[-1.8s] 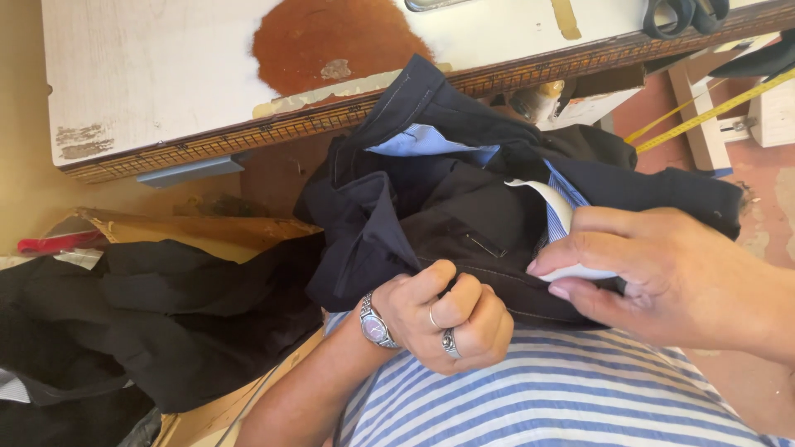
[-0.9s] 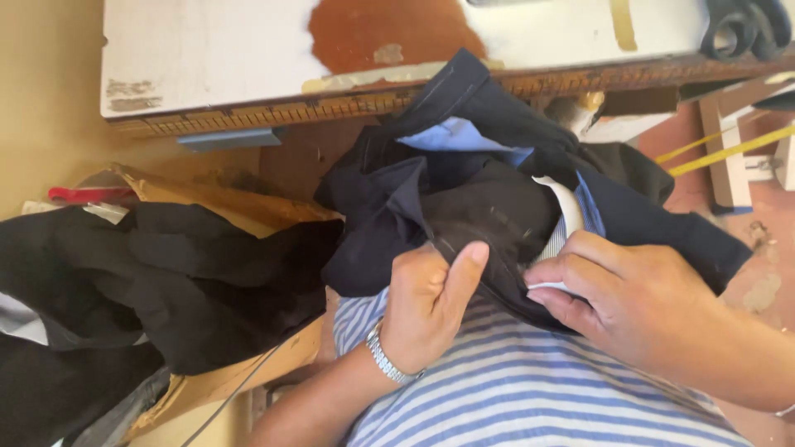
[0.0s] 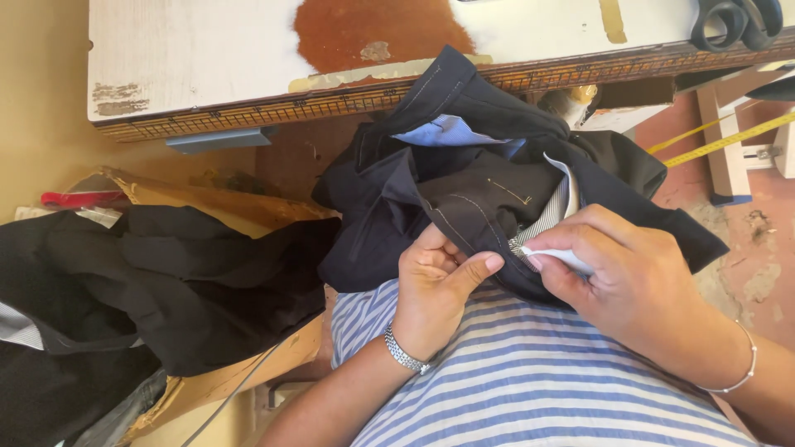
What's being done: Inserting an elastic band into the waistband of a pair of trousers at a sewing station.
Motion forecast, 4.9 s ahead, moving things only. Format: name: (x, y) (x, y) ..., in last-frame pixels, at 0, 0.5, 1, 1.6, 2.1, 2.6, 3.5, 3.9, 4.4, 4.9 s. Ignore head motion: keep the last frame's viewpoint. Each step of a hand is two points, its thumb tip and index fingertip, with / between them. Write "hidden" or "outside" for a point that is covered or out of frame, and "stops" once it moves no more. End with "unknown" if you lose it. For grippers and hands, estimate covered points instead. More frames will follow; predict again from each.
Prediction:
dark navy trousers with blue striped pockets: (484, 180) (485, 179) (488, 178) (490, 177) (488, 176) (487, 180) (487, 177) (488, 180) (487, 177) (501, 183)
white elastic band: (571, 211) (572, 203) (573, 202) (580, 198) (581, 196) (580, 201) (583, 270) (587, 279) (577, 283) (614, 225)
left hand: (501, 259)/(485, 228) (502, 259)/(487, 222) (505, 262)/(490, 224) (521, 270)/(509, 239) (518, 269)/(512, 240) (504, 260)/(513, 243) (510, 262)/(506, 248) (514, 261)/(502, 270) (516, 264)/(504, 267) (511, 269)/(503, 263)
right hand: (540, 251)/(537, 244) (551, 262)/(551, 250) (544, 259)/(532, 238) (548, 251)/(543, 253) (532, 254)/(532, 249) (532, 256)/(534, 252) (544, 266)/(586, 252) (550, 265)/(590, 258) (542, 276)/(561, 257) (568, 278)/(560, 267)

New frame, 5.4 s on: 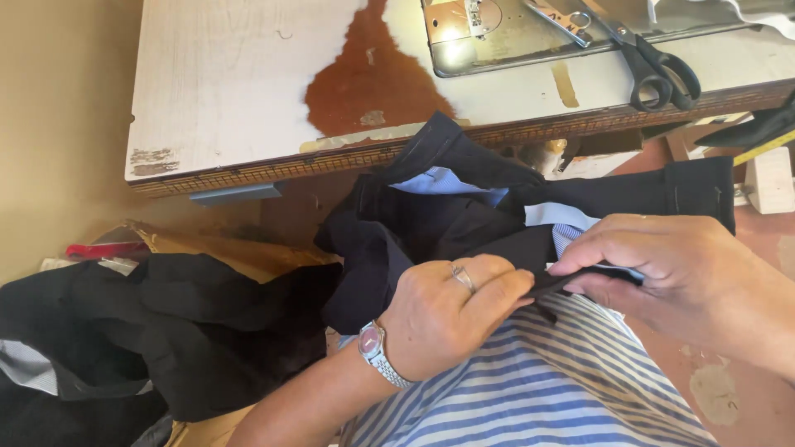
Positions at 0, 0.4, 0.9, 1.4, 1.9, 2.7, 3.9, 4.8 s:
dark navy trousers with blue striped pockets: (484, 217) (482, 214) (480, 214) (478, 215) (480, 214) (480, 215) (483, 237) (480, 239)
white elastic band: (571, 217) (561, 209) (562, 198) (550, 197) (552, 196) (563, 195) (533, 227) (536, 240)
left hand: (527, 288)/(528, 273) (498, 263)/(510, 269) (504, 273)/(495, 277) (515, 278)/(505, 268) (515, 278)/(500, 280) (493, 275)/(503, 272) (489, 338)/(484, 340) (492, 329)/(486, 336)
right hand: (575, 286)/(557, 264) (551, 281)/(535, 258) (551, 254)/(566, 245) (538, 276)/(542, 268) (548, 282)/(570, 273) (550, 283)/(562, 251) (540, 330)/(503, 292) (530, 324)/(537, 326)

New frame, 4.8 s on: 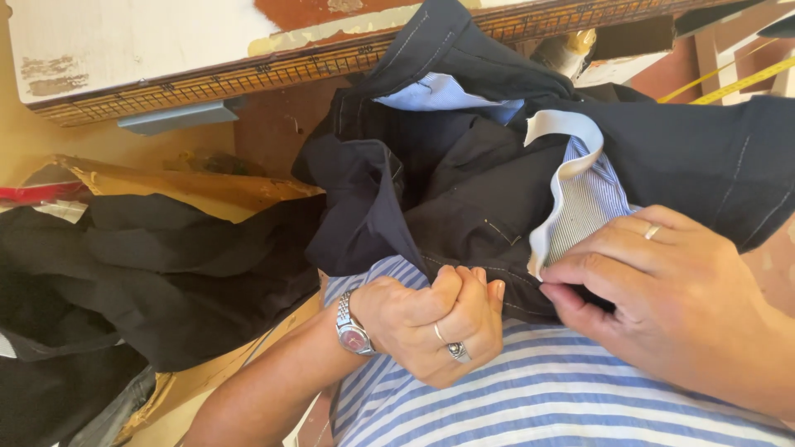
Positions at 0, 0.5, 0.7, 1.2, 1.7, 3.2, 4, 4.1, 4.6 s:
dark navy trousers with blue striped pockets: (491, 174) (491, 172) (493, 173) (490, 174) (493, 174) (489, 158) (501, 164) (498, 162) (496, 171)
white elastic band: (565, 174) (578, 170) (584, 171) (584, 151) (580, 163) (597, 142) (578, 154) (572, 152) (568, 176)
left hand: (505, 290)/(496, 297) (497, 320)/(497, 295) (509, 287)/(499, 291) (495, 289)/(486, 300) (506, 293)/(494, 306) (496, 233)/(508, 237) (459, 259)/(474, 262) (459, 258)/(472, 263) (493, 279)/(480, 292)
right hand: (548, 277)/(558, 281) (547, 253)/(553, 258) (557, 256)/(561, 269) (551, 286)/(544, 277) (550, 304)/(561, 307) (610, 217)/(558, 223) (614, 251)/(606, 243) (613, 256)/(602, 246) (546, 297)/(560, 290)

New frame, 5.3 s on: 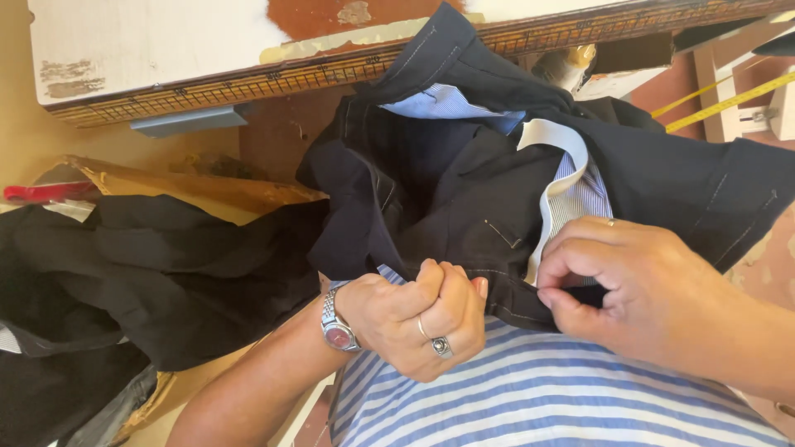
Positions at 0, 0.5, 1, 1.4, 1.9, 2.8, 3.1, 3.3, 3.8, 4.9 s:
dark navy trousers with blue striped pockets: (491, 178) (496, 173) (483, 165) (489, 152) (496, 144) (501, 146) (504, 139) (500, 141) (499, 145) (501, 148)
white elastic band: (562, 184) (576, 180) (588, 155) (591, 137) (580, 121) (589, 134) (575, 127) (584, 122) (576, 124) (589, 139)
left hand: (490, 286)/(475, 296) (488, 276)/(474, 287) (486, 271)/(492, 268) (527, 257)/(510, 227) (506, 202)/(495, 185) (473, 221)/(474, 173) (492, 224)/(486, 185) (512, 227)/(493, 182) (529, 234)/(503, 219) (461, 219)/(439, 251)
right hand: (547, 289)/(555, 295) (587, 243)/(591, 263) (554, 266)/(536, 256) (569, 226)/(549, 223) (589, 148)/(560, 164) (634, 180)/(651, 139) (572, 220)/(581, 145) (545, 220)/(554, 199) (546, 231)/(515, 178) (566, 250)/(584, 189)

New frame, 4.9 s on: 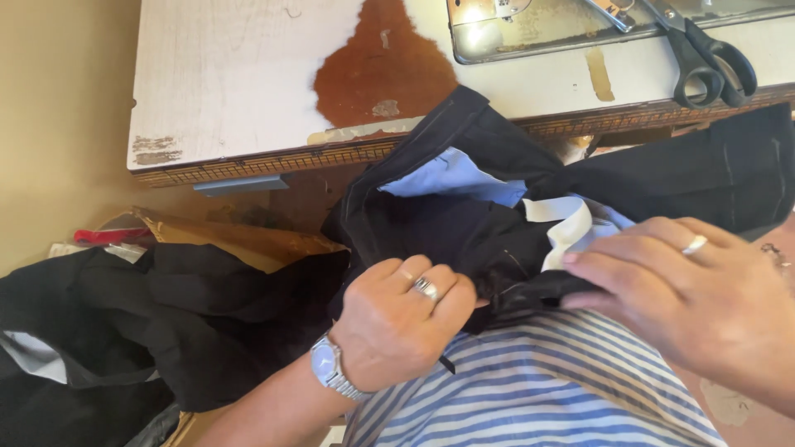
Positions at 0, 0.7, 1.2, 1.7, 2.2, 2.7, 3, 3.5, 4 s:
dark navy trousers with blue striped pockets: (503, 223) (507, 228) (506, 231) (508, 242) (507, 246) (507, 240) (504, 238) (488, 226) (493, 224)
white elastic band: (574, 221) (561, 238) (562, 243) (589, 253) (597, 326) (577, 261) (572, 263) (579, 228) (569, 219)
left hand: (469, 281)/(450, 306) (463, 305)/(463, 311) (465, 314)/(468, 319) (458, 327)/(458, 324) (443, 331)/(447, 332) (449, 331)/(450, 334) (455, 333)/(455, 332) (495, 315)/(497, 323) (510, 323)/(507, 322)
right hand: (562, 311)/(573, 260) (608, 311)/(590, 290) (612, 338)/(616, 341) (583, 340)/(554, 318) (605, 345)/(604, 322) (599, 356)/(604, 369) (576, 375)/(577, 361) (574, 329)/(536, 315) (545, 345)/(510, 291)

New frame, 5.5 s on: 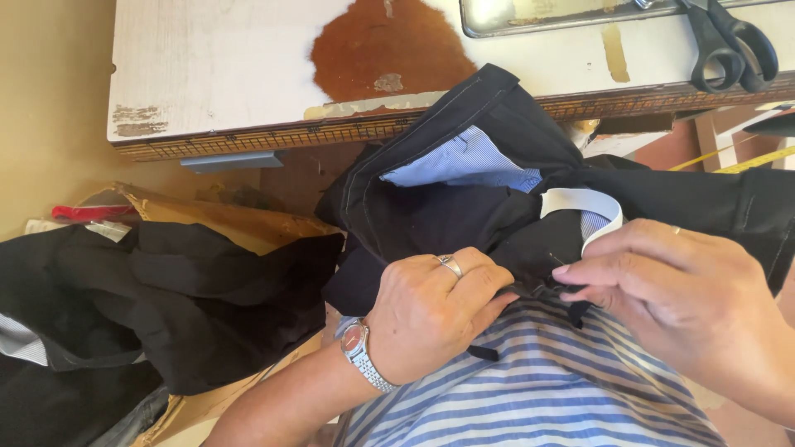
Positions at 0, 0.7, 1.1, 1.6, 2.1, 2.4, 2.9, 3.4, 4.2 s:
dark navy trousers with blue striped pockets: (515, 209) (516, 213) (515, 211) (519, 218) (514, 217) (515, 217) (518, 220) (519, 219) (540, 232)
white elastic band: (596, 205) (597, 210) (609, 213) (605, 220) (588, 225) (599, 212) (604, 216) (604, 219) (614, 246)
left hand: (515, 290)/(502, 283) (499, 293)/(490, 317) (422, 281)/(449, 304) (460, 294)/(464, 330) (511, 329)/(500, 337) (505, 328)/(475, 310) (538, 328)/(501, 331) (524, 314)/(522, 306) (430, 314)/(435, 325)
right hand: (585, 273)/(563, 276) (547, 321)/(566, 300) (675, 267)/(647, 246) (528, 316)/(535, 298) (547, 338)/(516, 291) (579, 302)/(552, 293) (575, 303)/(545, 301) (578, 309)/(549, 304) (684, 326)/(702, 294)

